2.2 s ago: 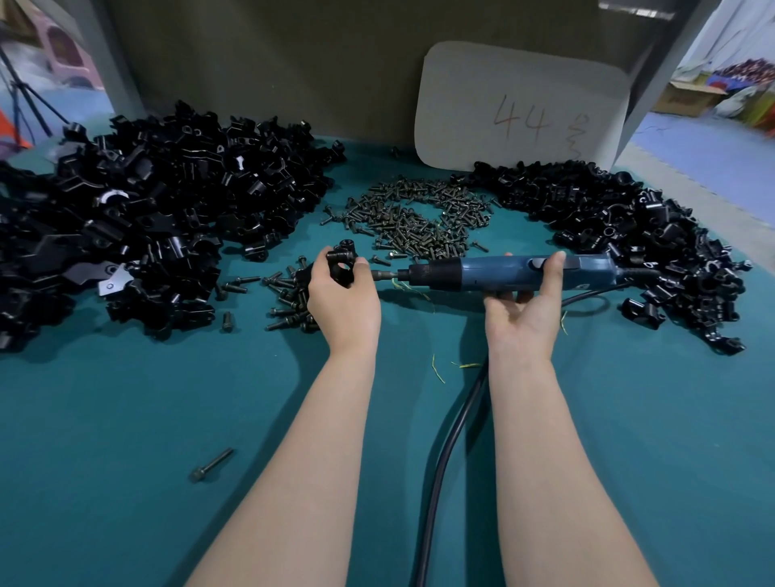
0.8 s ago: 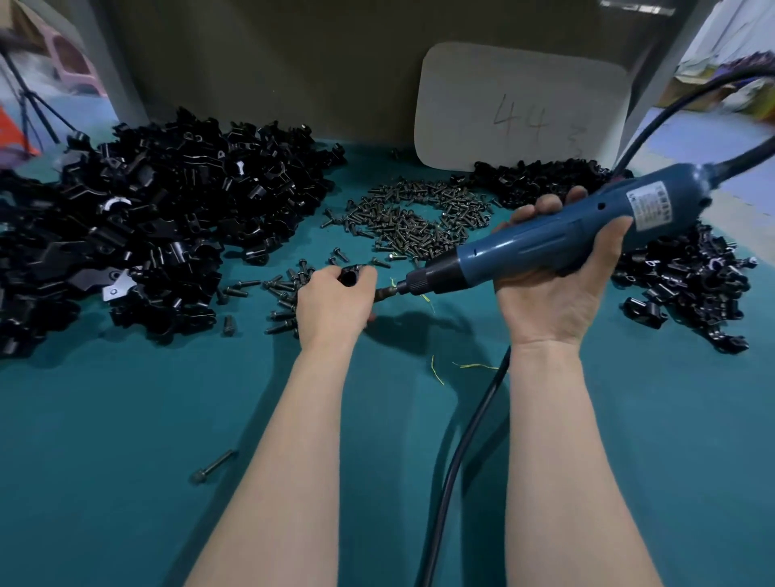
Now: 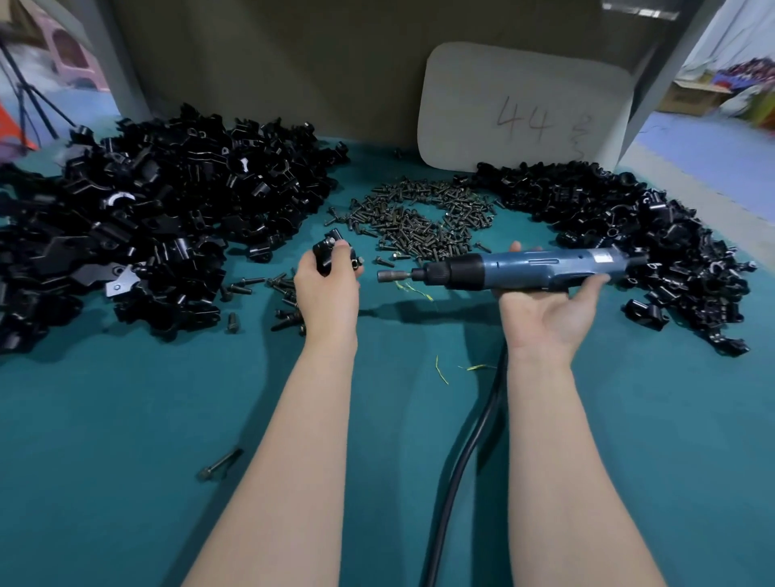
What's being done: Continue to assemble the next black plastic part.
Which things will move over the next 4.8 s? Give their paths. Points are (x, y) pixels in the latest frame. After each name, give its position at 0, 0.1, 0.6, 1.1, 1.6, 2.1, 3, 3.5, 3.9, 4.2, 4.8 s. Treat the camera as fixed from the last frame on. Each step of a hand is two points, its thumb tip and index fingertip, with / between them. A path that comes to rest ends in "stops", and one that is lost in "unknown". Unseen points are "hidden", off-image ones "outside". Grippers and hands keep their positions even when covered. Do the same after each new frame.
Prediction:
black plastic clamp: (332, 257) (337, 258) (340, 258) (345, 261) (345, 262) (342, 242) (341, 254) (356, 251) (359, 250) (359, 249) (360, 262)
left hand: (337, 242)/(344, 246) (342, 246)/(342, 246) (352, 249)/(355, 251) (358, 249)/(357, 253) (357, 251)/(357, 252) (343, 254)/(348, 245) (312, 247)/(357, 244) (353, 239)/(321, 241) (379, 248)/(359, 234) (356, 240)/(351, 235) (374, 257)/(351, 249)
right hand: (599, 260)/(549, 241) (594, 254)/(552, 245) (565, 244)/(542, 246) (583, 248)/(551, 249) (572, 245)/(539, 245) (553, 249)/(534, 252) (580, 262)/(555, 262) stops

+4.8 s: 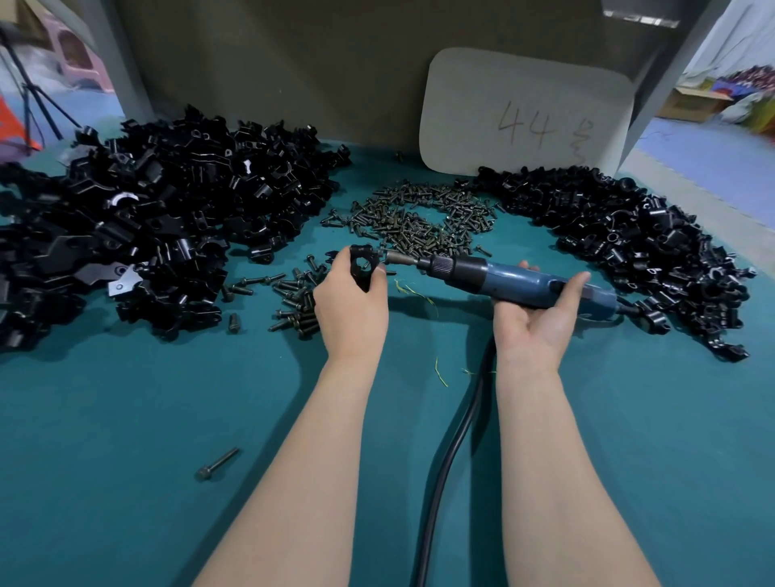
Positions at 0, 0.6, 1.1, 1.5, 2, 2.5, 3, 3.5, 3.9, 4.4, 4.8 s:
blue electric screwdriver: (510, 283) (511, 281) (513, 288) (526, 290) (516, 290) (515, 292) (514, 282) stops
black plastic clamp: (361, 264) (367, 270) (365, 243) (365, 243) (380, 247) (362, 263) (351, 259) stops
left hand: (375, 259)/(352, 250) (374, 269)/(360, 264) (347, 261)/(345, 253) (369, 233)/(347, 213) (373, 247)/(361, 227) (356, 252)/(369, 251) (358, 253)/(369, 256) (369, 251)/(369, 260) (363, 248)/(359, 260) (365, 240)/(354, 234) (354, 241)/(356, 252)
right hand: (576, 263)/(551, 263) (566, 259)/(545, 257) (568, 263)/(555, 268) (582, 263)/(558, 266) (586, 257)/(552, 257) (588, 259)/(554, 259) (565, 255)/(553, 260) (566, 252)/(547, 252) (567, 253)/(548, 253) (561, 251)/(541, 255) (559, 251)/(541, 256)

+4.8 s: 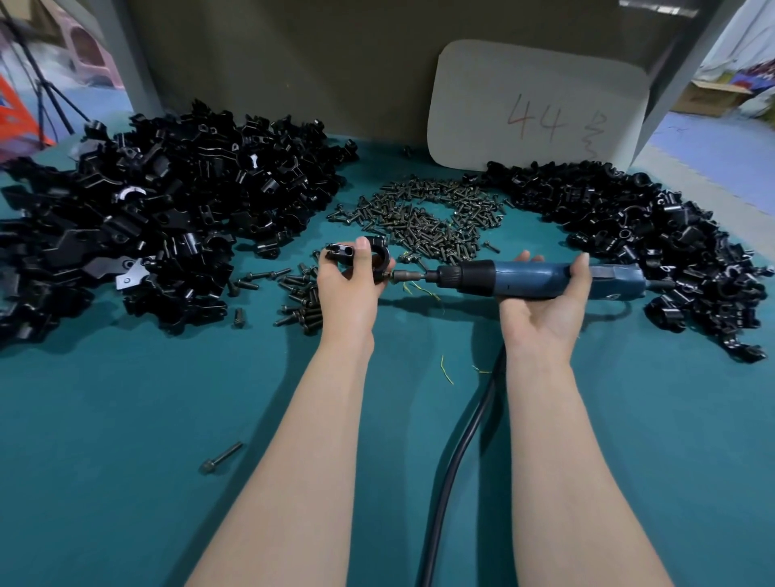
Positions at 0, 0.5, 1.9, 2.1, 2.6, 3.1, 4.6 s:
blue electric screwdriver: (524, 280) (531, 278) (554, 290) (543, 283) (529, 280) (527, 279) (540, 285)
black plastic clamp: (361, 257) (363, 265) (406, 264) (408, 262) (369, 255) (366, 271) (381, 266)
left hand: (360, 237)/(362, 247) (357, 243)/(364, 256) (398, 270)/(383, 231) (402, 268)/(387, 239) (373, 257)/(374, 253) (370, 241)/(375, 251) (384, 259)/(375, 242)
right hand: (569, 248)/(550, 253) (570, 247)/(553, 254) (633, 272)/(574, 260) (608, 255)/(571, 250) (578, 238)/(546, 250) (577, 238)/(549, 247) (606, 261)/(573, 262)

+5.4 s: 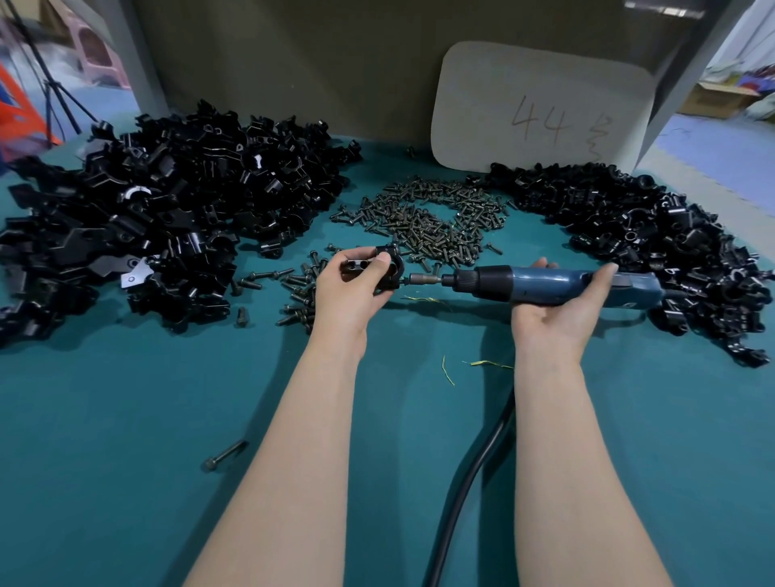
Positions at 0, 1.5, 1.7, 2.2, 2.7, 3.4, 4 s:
blue electric screwdriver: (539, 286) (535, 285) (536, 288) (527, 287) (522, 285) stops
left hand: (385, 255)/(378, 252) (387, 244)/(369, 248) (378, 244)/(363, 256) (375, 248)/(358, 260) (378, 250)/(359, 256) (382, 252)/(363, 263) (381, 252)/(364, 265)
right hand: (602, 256)/(574, 262) (595, 252)/(569, 259) (600, 255)/(570, 263) (587, 253)/(564, 258) (577, 250)/(572, 258) (590, 256)/(569, 260) (588, 255)/(573, 265)

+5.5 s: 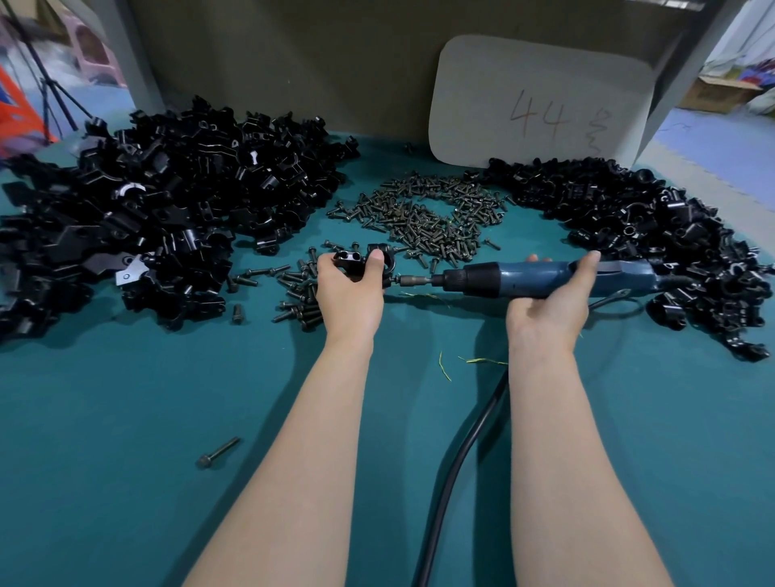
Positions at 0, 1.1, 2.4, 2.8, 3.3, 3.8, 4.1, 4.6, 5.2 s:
blue electric screwdriver: (529, 280) (532, 281) (500, 289) (499, 291) (479, 282) stops
black plastic clamp: (367, 264) (368, 262) (353, 242) (356, 253) (284, 252) (275, 253) (314, 248) (358, 252) (366, 257)
left hand: (375, 245)/(358, 257) (379, 247)/(370, 258) (336, 231)/(347, 219) (358, 239)/(367, 248) (287, 234)/(293, 237) (277, 239)/(285, 246) (318, 238)/(325, 243) (357, 241)/(370, 252) (375, 248)/(376, 250)
right hand: (584, 249)/(568, 259) (577, 253)/(567, 263) (492, 261)/(559, 242) (494, 266)/(549, 249) (426, 257)/(418, 253) (346, 249)/(337, 246) (432, 265)/(429, 259) (436, 265)/(429, 265) (417, 272)/(415, 266)

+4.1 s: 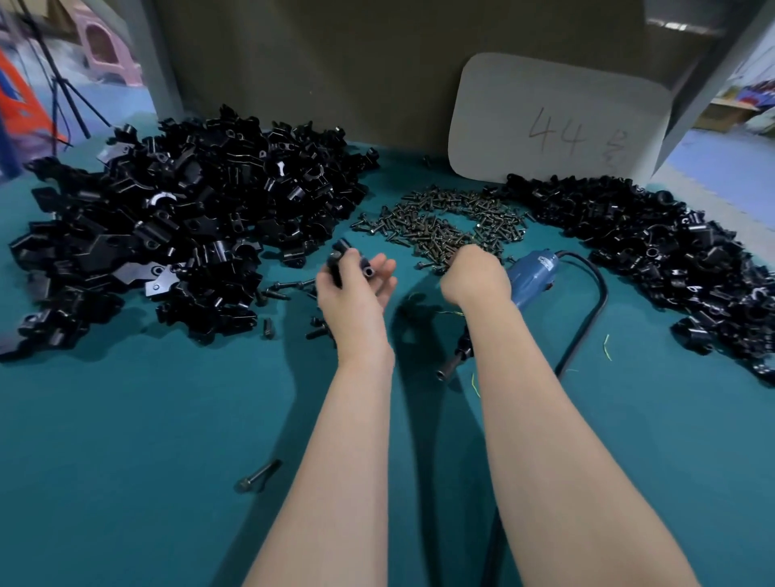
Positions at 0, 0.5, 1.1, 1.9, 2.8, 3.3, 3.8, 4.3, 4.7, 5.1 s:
blue electric screwdriver: (509, 301) (509, 301) (509, 301) (509, 301) (509, 301) (506, 301) (547, 293) (546, 300) (543, 298) (542, 294)
black plastic clamp: (348, 264) (391, 268) (399, 274) (391, 270) (391, 265) (402, 266) (381, 267) stops
small metal screw: hidden hidden hidden (431, 266) (421, 286) (417, 293) (413, 300) stops
left hand: (352, 254)/(359, 259) (390, 258)/(403, 270) (407, 265)/(409, 267) (397, 257)/(402, 263) (406, 250)/(396, 248) (414, 254)/(418, 261) (392, 258)/(397, 262) (392, 261)/(391, 263) (399, 261)/(402, 266) (400, 261)/(405, 266)
right hand: (459, 282)/(455, 275) (463, 282)/(454, 281) (444, 288)/(441, 282) (432, 260)/(432, 256) (420, 256)/(420, 287) (486, 277)/(539, 277) (572, 254)/(551, 258) (611, 271)/(565, 266) (596, 261)/(566, 265) (576, 260)/(565, 265)

